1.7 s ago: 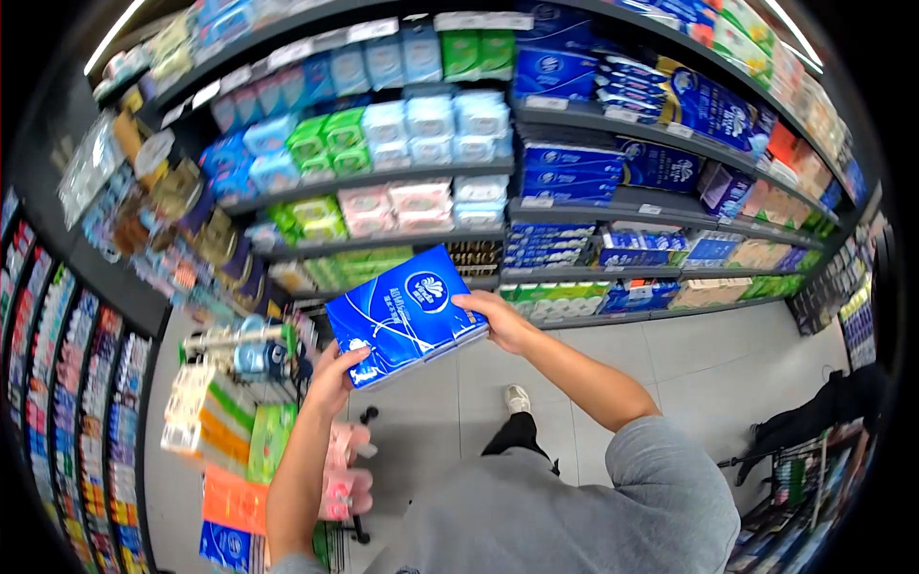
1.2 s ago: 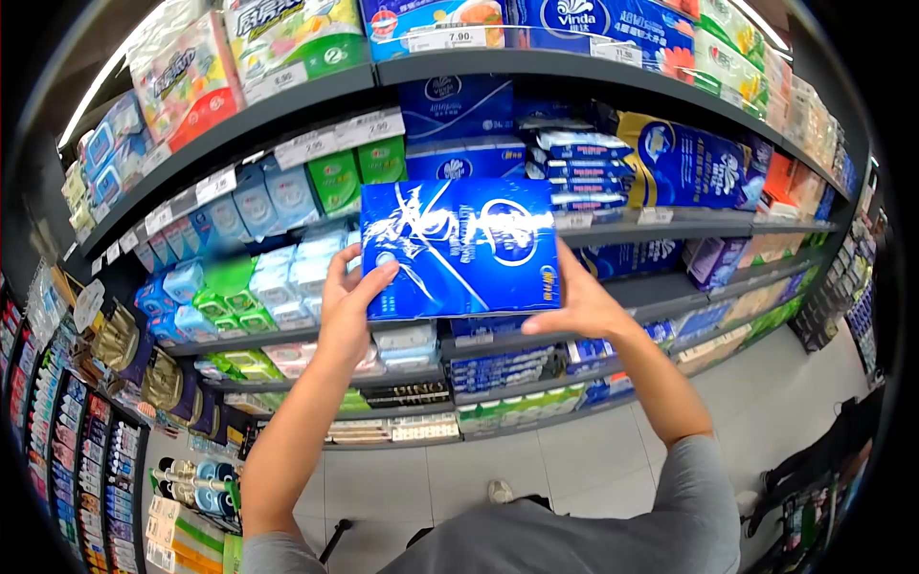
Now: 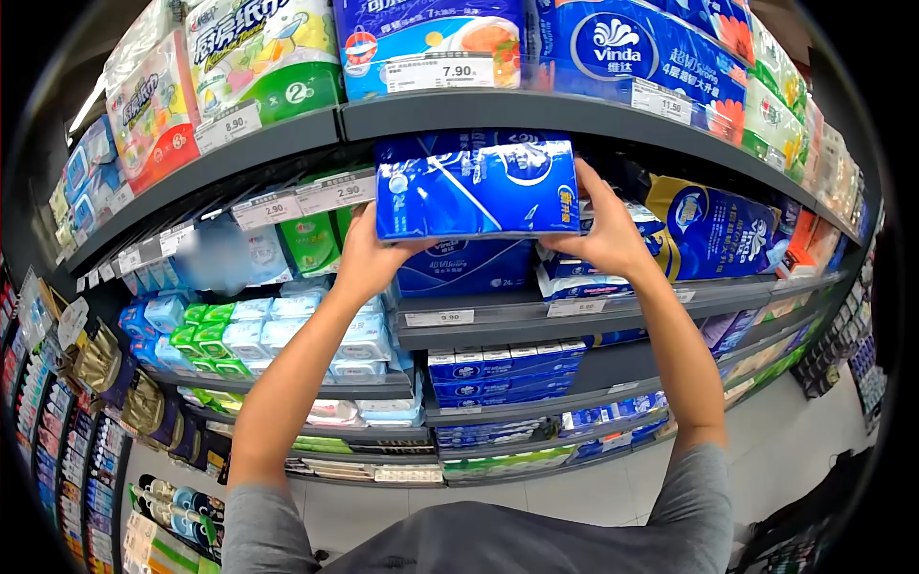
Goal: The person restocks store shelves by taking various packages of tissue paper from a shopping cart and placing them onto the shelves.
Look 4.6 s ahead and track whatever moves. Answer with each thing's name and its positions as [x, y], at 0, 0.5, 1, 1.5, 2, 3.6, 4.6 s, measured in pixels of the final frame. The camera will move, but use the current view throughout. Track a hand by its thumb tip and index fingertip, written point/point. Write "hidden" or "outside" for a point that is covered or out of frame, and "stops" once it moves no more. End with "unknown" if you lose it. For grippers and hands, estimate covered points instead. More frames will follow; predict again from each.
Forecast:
left hand: [433, 237]/[411, 206] [429, 223]/[410, 201] [422, 220]/[402, 190] [413, 225]/[395, 181] [425, 229]/[400, 185] outside unknown
right hand: [551, 239]/[572, 152] [541, 225]/[562, 148] [534, 222]/[553, 151] [528, 225]/[545, 159] [522, 224]/[548, 158] [576, 524]/[581, 528] outside

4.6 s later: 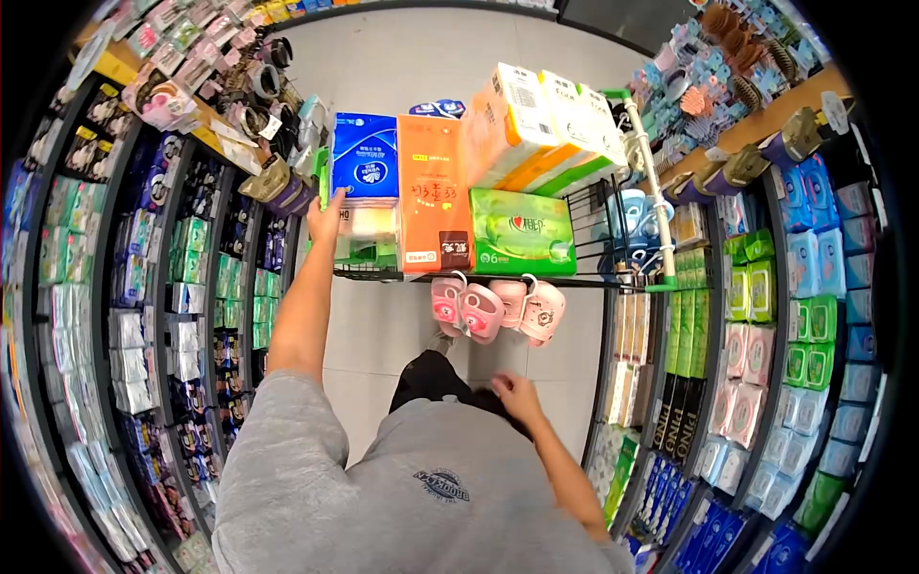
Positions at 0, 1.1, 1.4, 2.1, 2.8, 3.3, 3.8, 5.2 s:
blue Vinda tissue pack: [365, 158] [407, 200] [565, 270] [698, 516] outside [773, 569] [773, 561] [770, 562]
left hand: [342, 189]/[317, 193] [409, 276]/[404, 238] [425, 230]/[456, 232] [699, 497]/[721, 472] [776, 556]/[797, 552] [776, 547]/[791, 544] [779, 545]/[791, 537] [774, 561]/[788, 551]
right hand: [495, 378]/[497, 372] [432, 250]/[452, 230] [576, 308]/[586, 287] [691, 527]/[696, 516] unknown

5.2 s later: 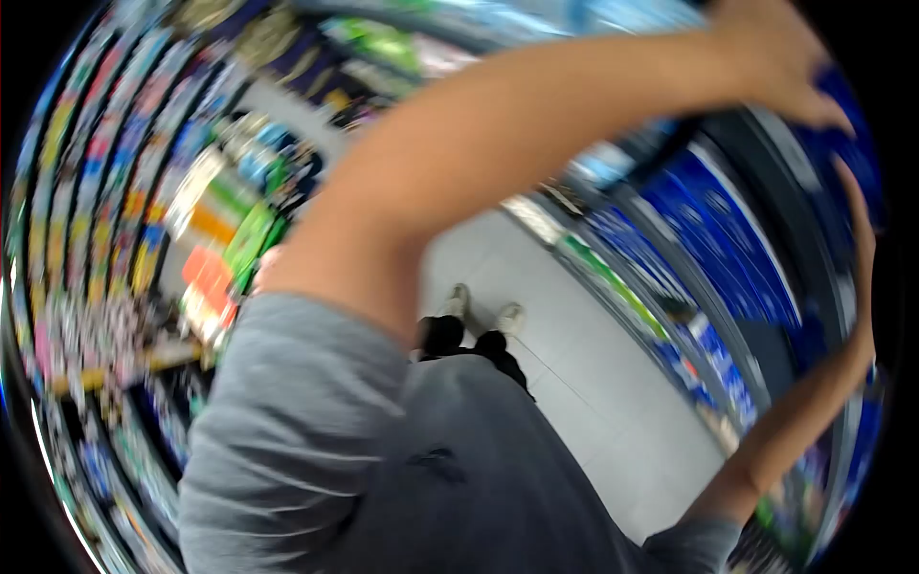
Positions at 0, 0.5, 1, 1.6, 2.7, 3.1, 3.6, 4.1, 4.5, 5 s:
long orange tissue pack: [210, 283] [210, 283] [210, 283] [216, 281] [198, 309] [196, 317] [415, 435] [553, 460] [717, 512] [776, 539]

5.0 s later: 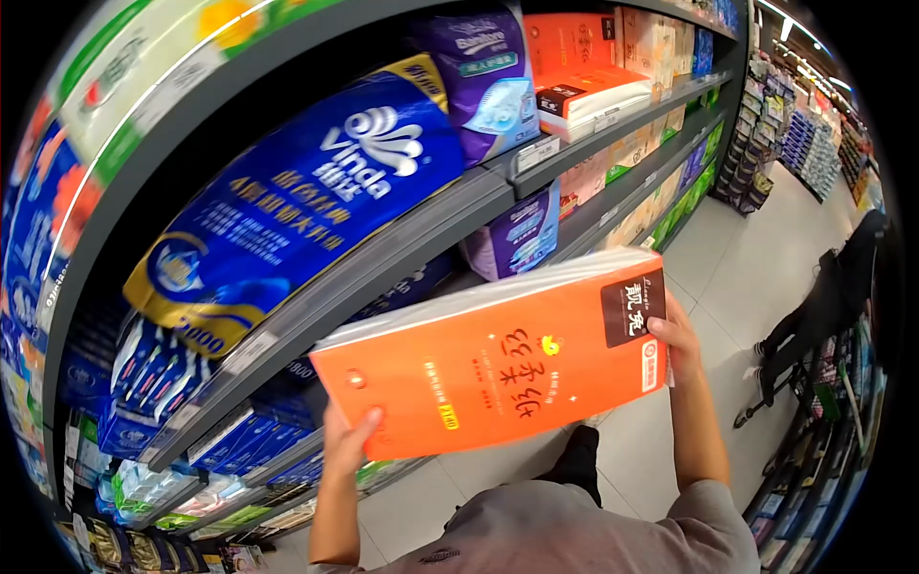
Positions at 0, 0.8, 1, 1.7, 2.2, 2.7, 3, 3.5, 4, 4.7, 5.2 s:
long orange tissue pack: [495, 362] [597, 133] [634, 120] [641, 64] [618, 55] [603, 58] stops
left hand: [379, 408]/[363, 371] [561, 245]/[453, 233] [643, 233]/[544, 215] [622, 75]/[588, 46] [581, 67]/[552, 56] [577, 82]/[548, 56] [590, 109]/[569, 90] [681, 510]/[684, 509] [647, 513]/[645, 513] outside outside
right hand: [655, 315]/[633, 271] [667, 139]/[644, 114] [674, 106]/[653, 92] [674, 44]/[660, 38] [655, 67]/[667, 48] [639, 69]/[643, 48] [650, 91]/[651, 75] [748, 249]/[749, 247] [837, 439]/[850, 440] outside [410, 544]/[409, 539]

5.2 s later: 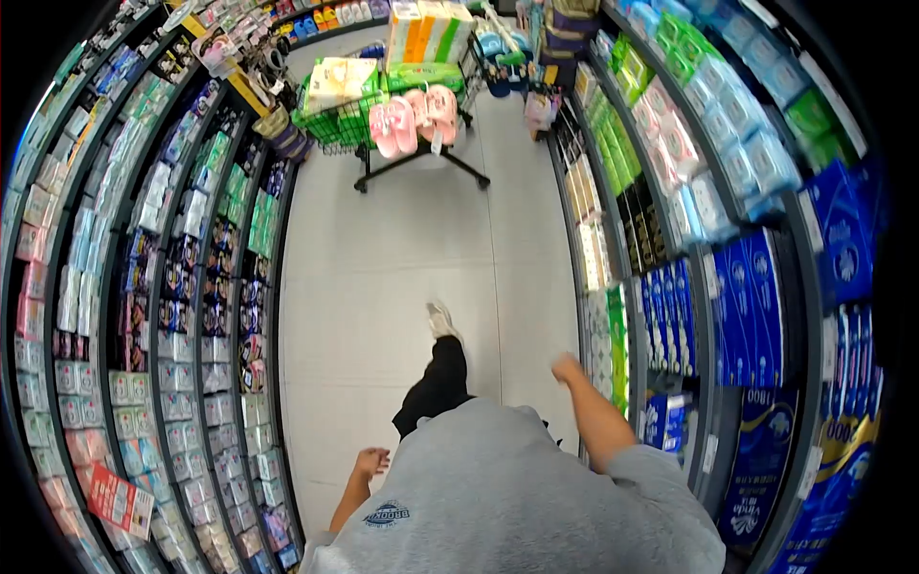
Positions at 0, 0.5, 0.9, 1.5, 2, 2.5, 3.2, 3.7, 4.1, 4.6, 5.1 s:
cream and orange Face tissue pack: [405, 32] [405, 32] [405, 32] [405, 32] [402, 35] [412, 51] [441, 22] [527, 274] [523, 452] outside outside
left hand: [385, 446]/[388, 449] [355, 230]/[356, 234] [363, 231]/[363, 240] [350, 117]/[354, 125] [372, 61]/[377, 67] [388, 58]/[393, 70] [395, 5]/outside [500, 203]/[544, 211] [548, 426]/[560, 430] outside outside
right hand: [548, 364]/[551, 362] [526, 258]/[524, 262] [485, 174]/[487, 179] [415, 28]/[421, 26] [391, 17]/[414, 11] [388, 27]/[418, 14] outside [487, 333]/[530, 355] [478, 509]/[498, 511] outside outside

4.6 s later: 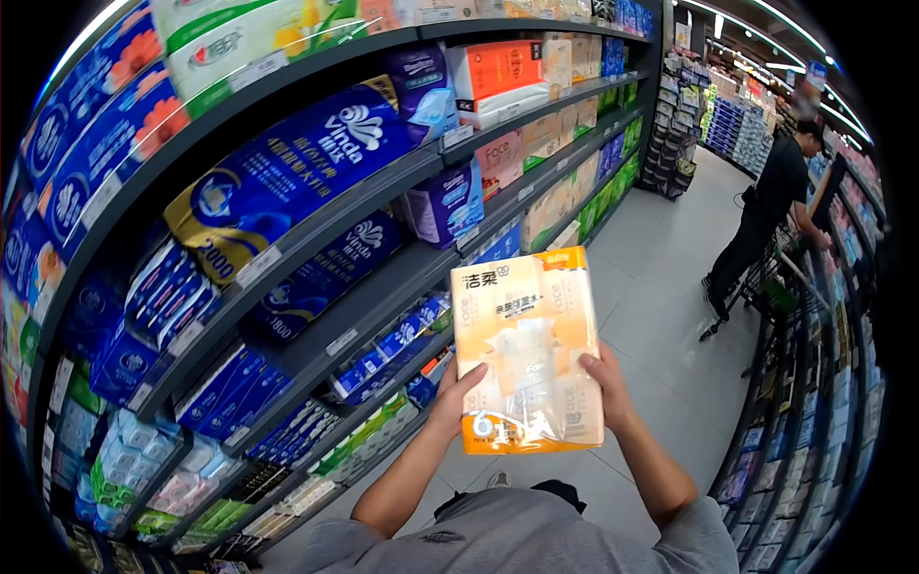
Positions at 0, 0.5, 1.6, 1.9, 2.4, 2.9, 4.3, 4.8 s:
cream and orange Face tissue pack: [527, 352] [631, 227] [622, 68] [600, 62] [584, 71] [582, 79] hidden hidden
left hand: [483, 363]/[482, 344] [619, 210]/[604, 203] [621, 71]/[606, 51] [601, 67]/[594, 60] [588, 70]/[580, 62] [583, 69]/[579, 61] [651, 394]/[649, 396] [608, 540]/[607, 539]
right hand: [584, 352]/[575, 336] [681, 221]/[664, 223] [640, 78]/[634, 70] [612, 67]/[609, 62] [591, 70]/[584, 66] [586, 70]/[576, 62] [602, 284]/[598, 288] [436, 456]/[437, 453]

